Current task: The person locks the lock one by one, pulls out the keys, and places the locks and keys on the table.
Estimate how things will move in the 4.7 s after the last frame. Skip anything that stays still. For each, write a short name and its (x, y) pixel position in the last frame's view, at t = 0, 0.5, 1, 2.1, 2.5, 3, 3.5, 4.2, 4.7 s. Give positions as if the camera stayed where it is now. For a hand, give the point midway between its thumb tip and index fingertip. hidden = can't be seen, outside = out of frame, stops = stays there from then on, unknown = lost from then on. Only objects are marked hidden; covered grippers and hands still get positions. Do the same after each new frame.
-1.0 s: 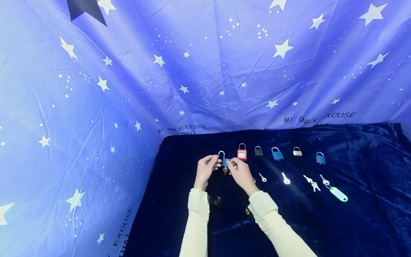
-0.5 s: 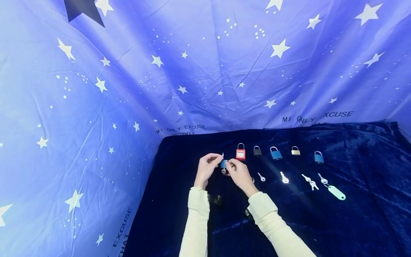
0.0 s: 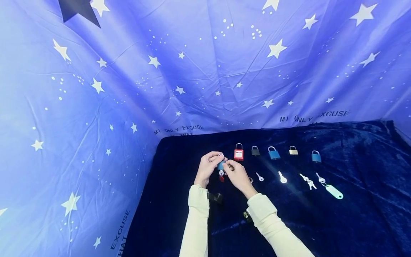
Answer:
small blue padlock: (222, 165) (221, 163) (221, 162) (224, 159) (225, 161) (224, 161) (224, 160) (221, 157) (214, 149)
left hand: (229, 156) (226, 153) (226, 151) (229, 152) (230, 153) (228, 153) (228, 158) (224, 153) (218, 146)
right hand: (228, 166) (226, 169) (226, 167) (227, 164) (228, 165) (228, 164) (226, 167) (225, 170) (224, 176)

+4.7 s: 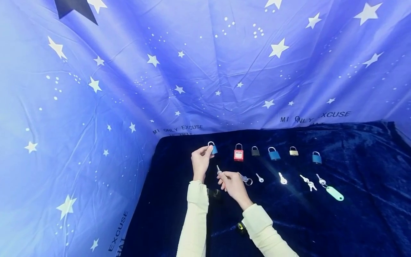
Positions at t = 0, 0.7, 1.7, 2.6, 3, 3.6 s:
left hand: (217, 146) (222, 148) (223, 149) (223, 158) stops
right hand: (224, 177) (223, 181) (225, 180) (224, 180) (224, 181) (233, 187)

